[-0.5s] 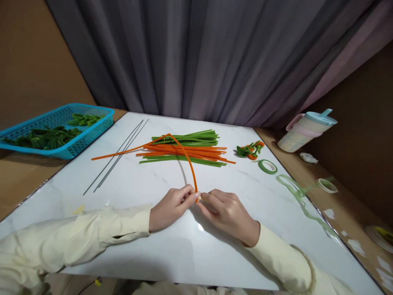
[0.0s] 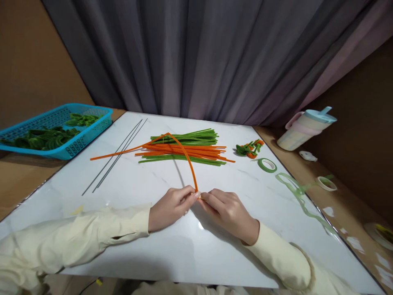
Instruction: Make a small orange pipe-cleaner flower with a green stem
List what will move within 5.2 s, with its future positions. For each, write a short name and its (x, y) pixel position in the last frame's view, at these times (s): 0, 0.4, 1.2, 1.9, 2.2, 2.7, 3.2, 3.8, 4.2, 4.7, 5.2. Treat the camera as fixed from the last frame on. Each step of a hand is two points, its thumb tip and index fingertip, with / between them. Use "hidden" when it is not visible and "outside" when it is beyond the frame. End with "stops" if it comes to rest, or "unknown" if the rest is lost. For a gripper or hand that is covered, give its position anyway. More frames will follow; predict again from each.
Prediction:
long orange pipe cleaner: (169, 134) (169, 134) (169, 135) (169, 135) (169, 134) (169, 134) (168, 134) (169, 135) (171, 137) (173, 143) (174, 149)
wooden stick: (212, 198) (212, 199) (212, 200) (212, 201) (212, 201) (212, 202) (221, 203) (221, 206) (223, 209) (226, 207) (250, 177)
left hand: (198, 194)/(192, 205) (199, 194)/(194, 205) (200, 196)/(191, 207) (202, 193)/(194, 207) (203, 192)/(195, 204) (203, 194)/(196, 204) (202, 195)/(194, 207) (198, 185)/(190, 200) (201, 213)/(204, 206) (202, 208)/(212, 201) (214, 183)/(221, 178)
right hand: (202, 200)/(201, 201) (202, 199)/(204, 201) (204, 201)/(201, 198) (204, 199)/(202, 199) (204, 204)/(202, 204) (202, 200)/(203, 207) (204, 199)/(204, 203) (206, 205)/(200, 198) (210, 211)/(201, 202) (210, 209)/(203, 199) (228, 188)/(213, 175)

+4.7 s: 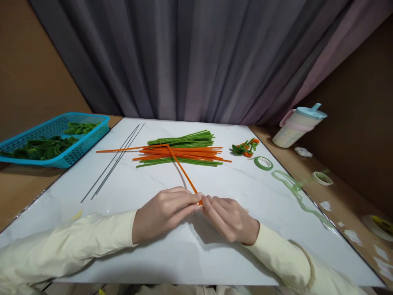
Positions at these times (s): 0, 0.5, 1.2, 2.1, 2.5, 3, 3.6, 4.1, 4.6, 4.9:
long orange pipe cleaner: (168, 146) (166, 152) (182, 171) (189, 188) (202, 214) (269, 257) (279, 238) (262, 198) (216, 171) (238, 247)
wooden stick: (221, 206) (241, 175) (290, 95) (240, 121) (241, 132) (232, 143) (225, 143) (217, 118) (200, 104) (209, 133)
green pipe cleaner: hidden hidden hidden hidden hidden (169, 193) (169, 193) (164, 207) (163, 157) (158, 159)
left hand: (198, 208)/(208, 201) (205, 182)/(212, 177) (250, 99)/(240, 108) (213, 124)/(215, 124) (209, 127)/(212, 133) (209, 145)/(213, 146) (204, 139)/(207, 143) (194, 114)/(199, 118) (183, 100)/(188, 106) (195, 122)/(198, 129)
right hand: (206, 210)/(199, 200) (219, 187)/(205, 175) (238, 104)/(241, 108) (220, 140)/(217, 146) (215, 145)/(218, 156) (211, 155)/(218, 173) (218, 150)/(209, 152) (178, 198)/(178, 201) (172, 159)/(171, 161) (199, 172)/(193, 160)

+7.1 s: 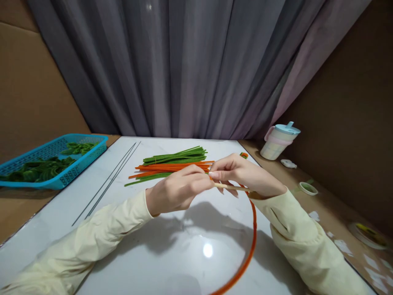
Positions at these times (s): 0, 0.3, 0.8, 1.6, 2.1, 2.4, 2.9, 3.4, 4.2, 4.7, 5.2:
long orange pipe cleaner: (255, 225) (258, 224) (253, 227) (266, 247) (265, 232) (239, 213) (260, 243) (265, 243) (265, 248) (258, 241) (262, 248)
wooden stick: (228, 187) (234, 194) (233, 192) (221, 186) (216, 183) (229, 189) (231, 206) (224, 220) (218, 216) (215, 224) (220, 219)
left hand: (207, 187)/(217, 189) (208, 191)/(221, 190) (198, 186)/(213, 183) (187, 170)/(199, 174) (201, 170)/(201, 179) (203, 172)/(201, 180) (206, 185)/(211, 177) (201, 219)/(205, 217) (196, 209)/(202, 213) (199, 219)/(203, 216) (195, 210)/(198, 212)
right hand: (208, 174)/(216, 186) (212, 189)/(213, 196) (207, 188)/(204, 200) (210, 182)/(202, 186) (213, 173)/(210, 180) (204, 173)/(203, 183) (213, 188)/(214, 202) (207, 213)/(203, 225) (213, 204)/(208, 216) (204, 213)/(204, 223) (199, 208)/(200, 221)

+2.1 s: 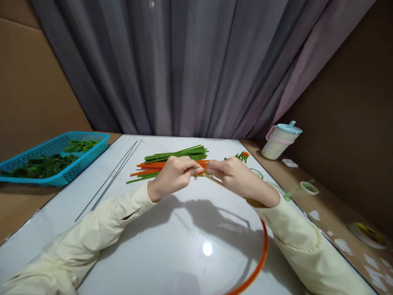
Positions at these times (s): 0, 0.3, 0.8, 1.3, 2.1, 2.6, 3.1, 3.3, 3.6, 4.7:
long orange pipe cleaner: (265, 229) (238, 211) (259, 239) (264, 239) (264, 244) (257, 238) (261, 245) (261, 246) (262, 245) (250, 243)
wooden stick: (216, 181) (229, 187) (231, 203) (224, 217) (218, 213) (215, 221) (220, 216) (218, 215) (218, 217) (212, 210)
left hand: (202, 168)/(202, 176) (204, 169)/(202, 177) (207, 182)/(212, 174) (201, 215)/(205, 214) (196, 206)/(202, 210) (199, 216)/(203, 213) (195, 207)/(198, 209) (198, 207)/(199, 203) (194, 210)/(197, 217) (190, 210)/(200, 207)
right hand: (214, 171)/(211, 178) (204, 171)/(203, 181) (214, 185)/(214, 199) (207, 210)/(203, 222) (213, 202)/(208, 213) (204, 210)/(204, 220) (199, 205)/(200, 218) (199, 206)/(201, 218) (200, 209)/(203, 220) (211, 206)/(205, 214)

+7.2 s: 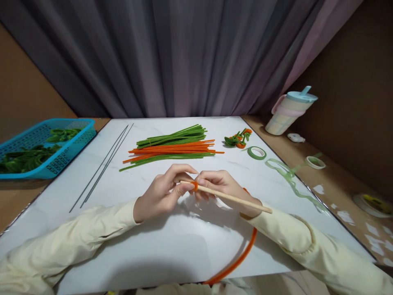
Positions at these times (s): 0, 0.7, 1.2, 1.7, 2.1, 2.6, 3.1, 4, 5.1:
long orange pipe cleaner: (255, 232) (256, 242) (264, 239) (264, 220) (261, 213) (254, 220) (255, 231) (261, 214) (258, 231)
wooden stick: (226, 196) (221, 188) (201, 166) (209, 188) (218, 193) (221, 194) (188, 158) (212, 192) (218, 190)
left hand: (192, 186)/(197, 174) (182, 186)/(200, 185) (179, 173)/(190, 172) (184, 174)/(186, 182) (186, 176)/(190, 175) (177, 181)/(201, 187) (162, 160)/(180, 159) (182, 172)/(187, 181) (181, 173)/(196, 178)
right hand: (198, 180)/(198, 196) (191, 185)/(188, 198) (200, 188)/(201, 199) (219, 171)/(205, 177) (199, 176)/(197, 185) (193, 190)/(192, 199) (177, 181)/(174, 193) (209, 168)/(200, 175) (180, 182)/(184, 195)

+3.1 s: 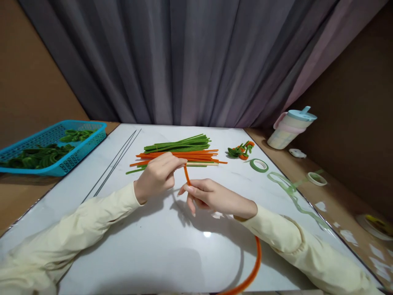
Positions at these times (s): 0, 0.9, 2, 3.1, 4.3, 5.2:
long orange pipe cleaner: (258, 241) (264, 225) (261, 241) (255, 178) (265, 242) (191, 179)
wooden stick: (195, 166) (217, 200) (223, 198) (203, 171) (227, 212) (198, 172)
left hand: (170, 166)/(188, 166) (189, 178)/(193, 188) (188, 179)/(203, 185) (172, 172)/(190, 171) (186, 184)/(205, 186) (175, 170)/(190, 173)
right hand: (184, 187)/(180, 198) (213, 177)/(205, 182) (187, 188)/(189, 201) (210, 184)/(201, 186) (199, 193)/(197, 207) (192, 185)/(197, 199)

